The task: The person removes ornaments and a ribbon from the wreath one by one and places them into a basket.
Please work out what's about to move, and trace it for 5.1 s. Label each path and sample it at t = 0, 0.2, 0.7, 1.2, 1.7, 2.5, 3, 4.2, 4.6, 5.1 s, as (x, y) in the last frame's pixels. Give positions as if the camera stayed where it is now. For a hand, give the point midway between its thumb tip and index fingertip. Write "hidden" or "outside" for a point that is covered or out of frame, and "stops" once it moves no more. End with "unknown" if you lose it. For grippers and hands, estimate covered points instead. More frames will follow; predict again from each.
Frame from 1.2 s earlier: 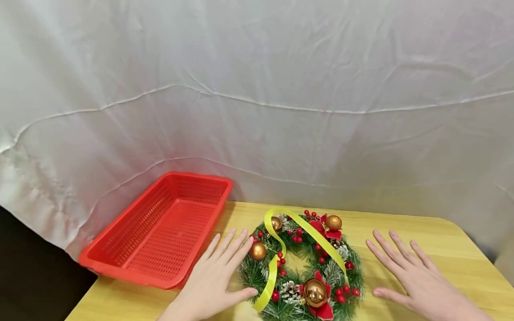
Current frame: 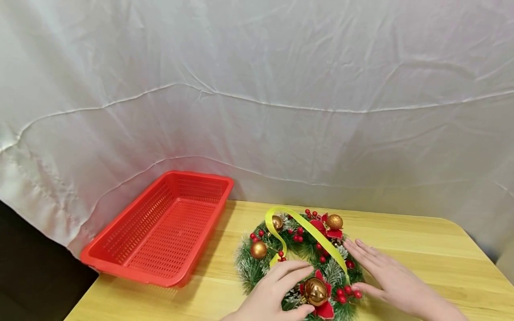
shiny gold ball ornament: (316, 292) (316, 292) (317, 294) (317, 294) (317, 289) (291, 258) (266, 249) (211, 228) (197, 224) (183, 229)
left hand: (316, 287) (320, 292) (320, 294) (322, 294) (322, 289) (295, 259) (269, 251) (214, 229) (199, 225) (185, 230)

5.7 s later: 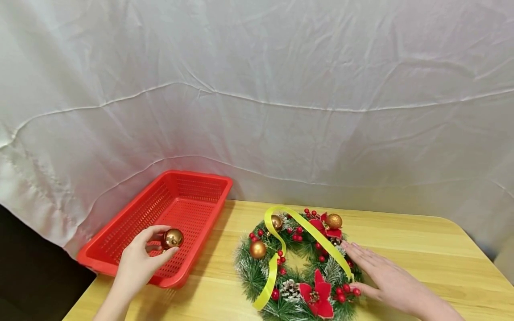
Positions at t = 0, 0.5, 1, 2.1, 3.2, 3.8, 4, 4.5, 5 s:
shiny gold ball ornament: (173, 239) (171, 244) (164, 268) stops
matte gold ball ornament: (258, 250) (258, 250) (258, 250) (258, 250) (258, 250) (258, 250) (258, 251) (256, 249) (253, 238)
left hand: (176, 239) (175, 243) (175, 244) (212, 237) (260, 246) (264, 249) (265, 252) (263, 250) (260, 238)

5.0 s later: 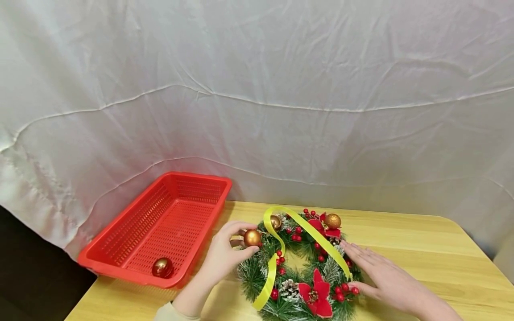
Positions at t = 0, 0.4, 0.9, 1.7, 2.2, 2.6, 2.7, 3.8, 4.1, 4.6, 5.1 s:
matte gold ball ornament: (252, 238) (243, 231) (230, 230) (209, 230) (196, 226) (181, 225) (177, 225) (166, 239) (170, 241) (195, 240) (195, 240)
left hand: (259, 238) (249, 230) (236, 229) (215, 229) (202, 225) (186, 222) (182, 222) (173, 235) (172, 238) (174, 236) (194, 231)

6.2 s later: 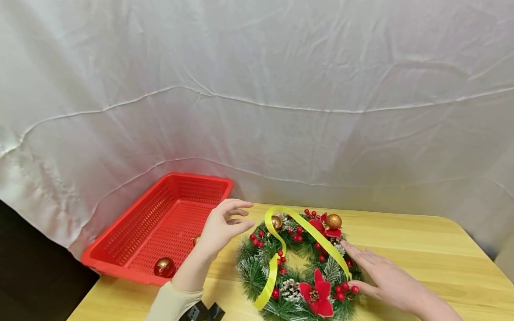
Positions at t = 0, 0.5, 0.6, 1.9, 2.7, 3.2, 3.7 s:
yellow ribbon: (285, 211) (285, 211) (285, 211) (285, 210) (285, 199) (280, 193) (269, 178)
left hand: (254, 214) (265, 215) (267, 216) (272, 220) (273, 209) (269, 200) (257, 186)

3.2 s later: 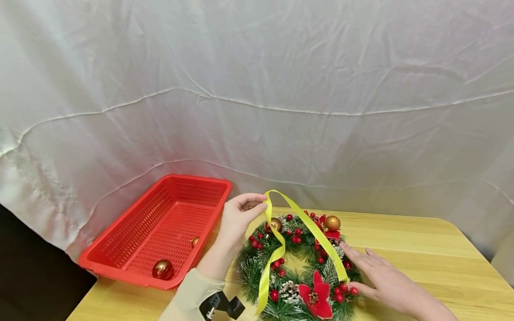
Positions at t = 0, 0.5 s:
yellow ribbon: (279, 194) (269, 179)
left hand: (268, 201) (257, 188)

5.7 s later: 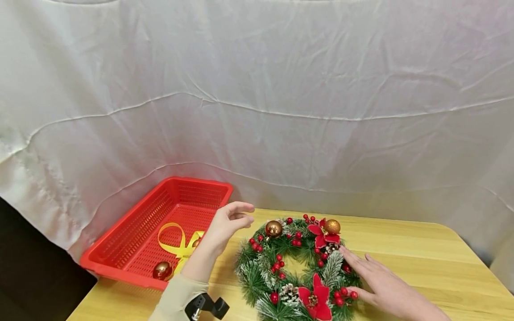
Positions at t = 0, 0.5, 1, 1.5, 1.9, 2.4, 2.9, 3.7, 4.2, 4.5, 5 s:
shiny gold ball ornament: (274, 229) (274, 229) (274, 229) (275, 229) (276, 231) (273, 225) (272, 218) (244, 202) (216, 206) (199, 210) (171, 214)
left hand: (254, 213) (267, 220) (274, 222) (280, 228) (281, 230) (278, 224) (277, 216) (249, 200) (221, 203) (204, 208) (175, 211)

